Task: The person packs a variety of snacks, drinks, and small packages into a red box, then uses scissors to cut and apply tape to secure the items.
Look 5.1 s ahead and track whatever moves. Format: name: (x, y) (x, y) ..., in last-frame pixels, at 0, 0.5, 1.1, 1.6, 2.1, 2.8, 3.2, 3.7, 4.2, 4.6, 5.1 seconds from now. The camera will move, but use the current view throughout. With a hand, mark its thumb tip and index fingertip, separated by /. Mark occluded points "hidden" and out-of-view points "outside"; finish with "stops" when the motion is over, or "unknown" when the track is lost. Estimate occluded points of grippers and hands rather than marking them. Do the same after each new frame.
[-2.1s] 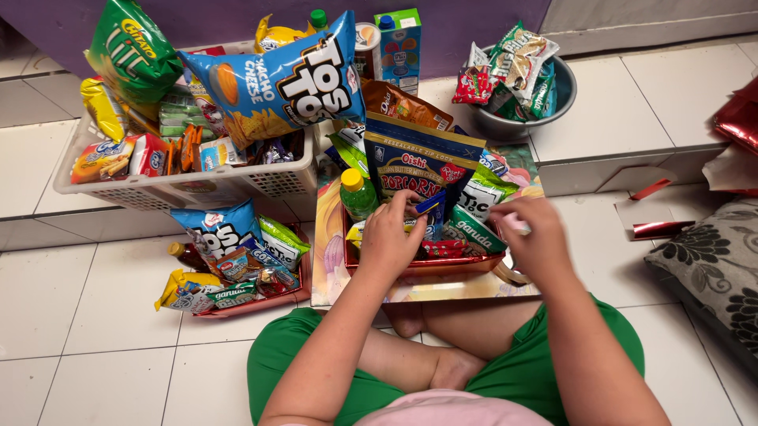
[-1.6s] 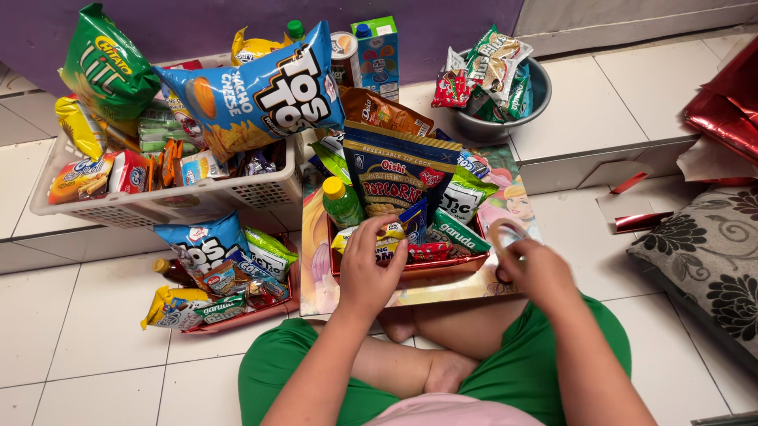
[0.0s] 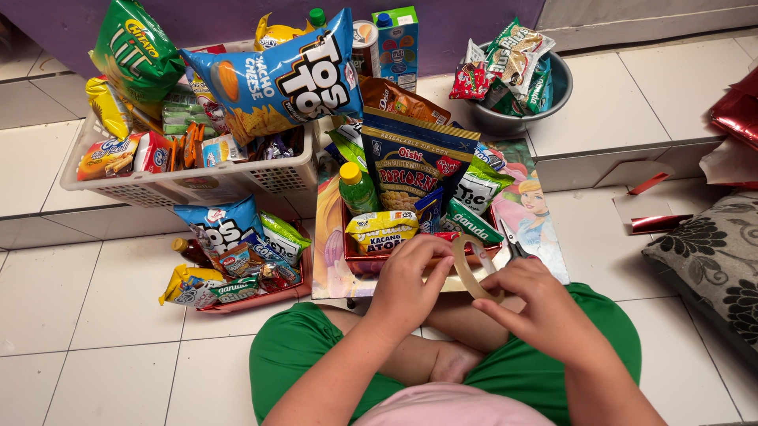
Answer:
roll of clear tape: (476, 269) (452, 288) (445, 295) (435, 302) (436, 318) (437, 321) (434, 314) (460, 302) (521, 246) (514, 233) (514, 233)
black and pink scissors: (514, 247) (514, 247) (516, 248) (544, 225) (484, 290) (483, 288) (544, 226) (519, 239) stops
left hand: (450, 259)/(450, 257) (441, 259)/(443, 260) (435, 262)/(437, 263) (427, 263)/(426, 269) (435, 276)/(437, 278) (435, 274)/(442, 273) (431, 263)/(438, 262) (444, 265)/(443, 247) (442, 268)/(436, 248) (450, 275)/(447, 247) (421, 229)/(402, 203)
right hand: (475, 304)/(481, 295) (447, 299)/(455, 299) (512, 268)/(530, 266) (554, 247)/(559, 248) (516, 317)/(517, 288) (504, 308)/(514, 288) (545, 250)/(565, 247) (494, 287)/(494, 291) (541, 232)/(535, 235) (470, 252)/(473, 231) (465, 211)/(463, 206)

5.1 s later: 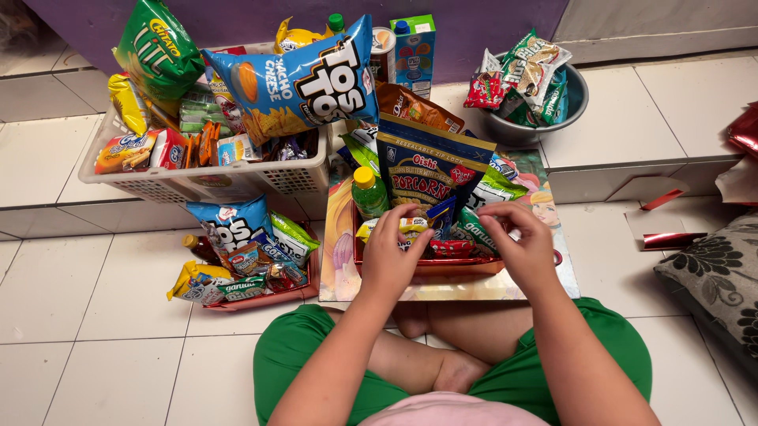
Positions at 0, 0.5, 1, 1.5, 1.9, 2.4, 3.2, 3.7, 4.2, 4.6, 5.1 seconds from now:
roll of clear tape: (527, 243) (527, 243) (527, 243) (527, 243) (527, 243) (527, 243) (529, 239) (523, 234) (472, 261) (474, 263) (468, 282)
left hand: (433, 234)/(415, 208) (434, 181)/(435, 178) (435, 183)/(428, 179) (443, 186)/(430, 177) (440, 186)/(430, 181) (392, 177)/(386, 173) (396, 221)/(391, 218) (458, 251)/(459, 229) (444, 260)/(447, 238) (433, 247)/(441, 237) (446, 263)/(446, 263)
right hand: (478, 218)/(477, 214) (461, 194)/(480, 177) (453, 191)/(462, 194) (455, 184)/(464, 192) (455, 187)/(491, 180) (461, 196)/(467, 187) (520, 268)/(523, 259) (530, 281)/(530, 269) (509, 292)/(520, 246) (484, 305)/(486, 284) (470, 324)/(473, 303)

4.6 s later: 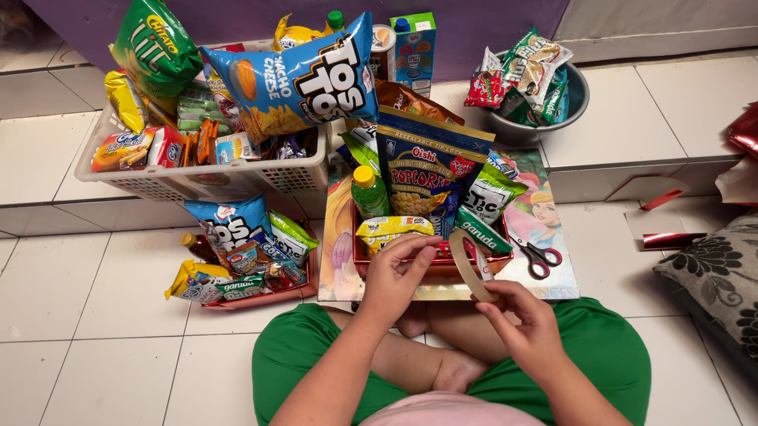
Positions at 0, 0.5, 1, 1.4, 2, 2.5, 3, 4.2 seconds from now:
roll of clear tape: (473, 265) (466, 285) (461, 299) (452, 302) (451, 306) (465, 305) (461, 308) (431, 349)
black and pink scissors: (531, 251) (531, 251) (531, 251) (532, 252) (549, 254) (502, 283) (497, 281) (527, 251)
left hand: (432, 249)/(440, 239) (444, 265)/(445, 265) (446, 270)/(448, 270) (440, 263)/(440, 263) (442, 264)/(444, 265) (455, 263)/(457, 265) (456, 262)/(460, 263) (441, 265)/(444, 261)
right hand: (482, 307)/(485, 287) (468, 326)/(471, 305) (453, 313)/(465, 319) (537, 267)/(547, 259) (551, 269)/(549, 260) (518, 317)/(529, 284) (518, 307)/(527, 285) (532, 250)/(545, 244)

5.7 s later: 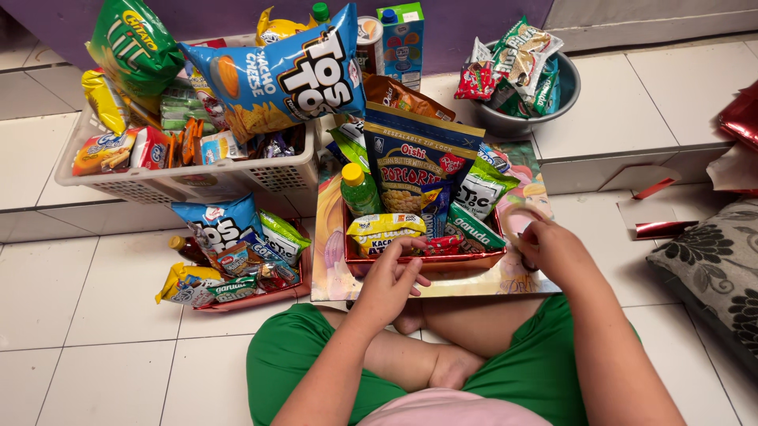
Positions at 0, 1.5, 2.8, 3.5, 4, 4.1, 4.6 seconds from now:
small red snack packet: (442, 245) (411, 196) (397, 188) (398, 191) (402, 191) (400, 191) (396, 192)
left hand: (416, 260)/(424, 249) (372, 213)/(372, 199) (393, 174)/(383, 160) (402, 170)/(368, 130) (405, 171)/(373, 133) (404, 171)/(370, 133) (400, 168)/(365, 120)
right hand: (520, 248)/(527, 241) (438, 187)/(442, 146) (414, 176)/(418, 178) (417, 174)/(426, 180) (421, 173)/(437, 173) (425, 169)/(448, 168) (480, 176)/(493, 177)

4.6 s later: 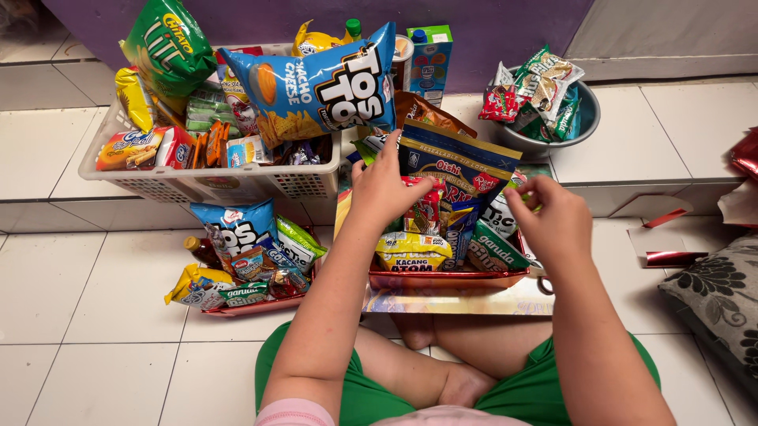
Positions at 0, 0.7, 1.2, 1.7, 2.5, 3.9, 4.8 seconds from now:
roll of clear tape: (540, 247) (539, 244) (547, 251) (510, 272) (495, 272) (491, 294) (487, 301)
left hand: (431, 182)/(398, 133) (424, 238)/(417, 212) (494, 266)/(491, 234) (500, 306)/(498, 278) (468, 275)/(458, 226) (470, 297)/(472, 292) (471, 302)/(474, 283)
right hand: (508, 194)/(520, 195) (531, 264)/(535, 261) (558, 291)/(554, 282) (499, 320)/(507, 283) (502, 312)/(502, 300) (478, 335)/(479, 321) (514, 322)/(497, 319)

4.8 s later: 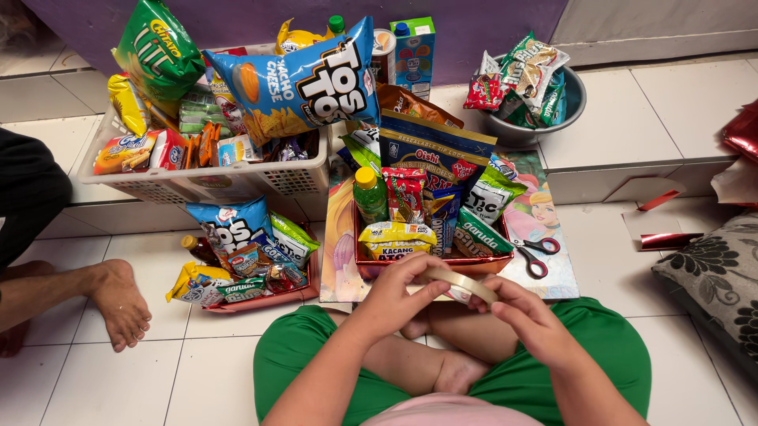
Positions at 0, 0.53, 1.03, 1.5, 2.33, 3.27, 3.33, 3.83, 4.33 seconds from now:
roll of clear tape: (461, 285) (459, 295) (454, 298) (454, 298) (455, 285) (456, 288) (455, 289) (448, 296) (450, 301)
left hand: (447, 286)/(451, 269) (453, 299)/(457, 286) (454, 300)/(447, 288) (456, 303)/(449, 291) (441, 279)/(441, 254) (439, 278)/(440, 269) (436, 276)/(436, 268) (439, 278)/(436, 283) (442, 265)/(441, 272)
right hand: (491, 305)/(476, 303) (470, 297)/(460, 301) (484, 309)/(452, 303) (478, 305)/(457, 303) (465, 315)/(451, 301) (449, 324)/(448, 303) (451, 324)/(449, 314) (445, 304)/(454, 323) (537, 260)/(542, 244)

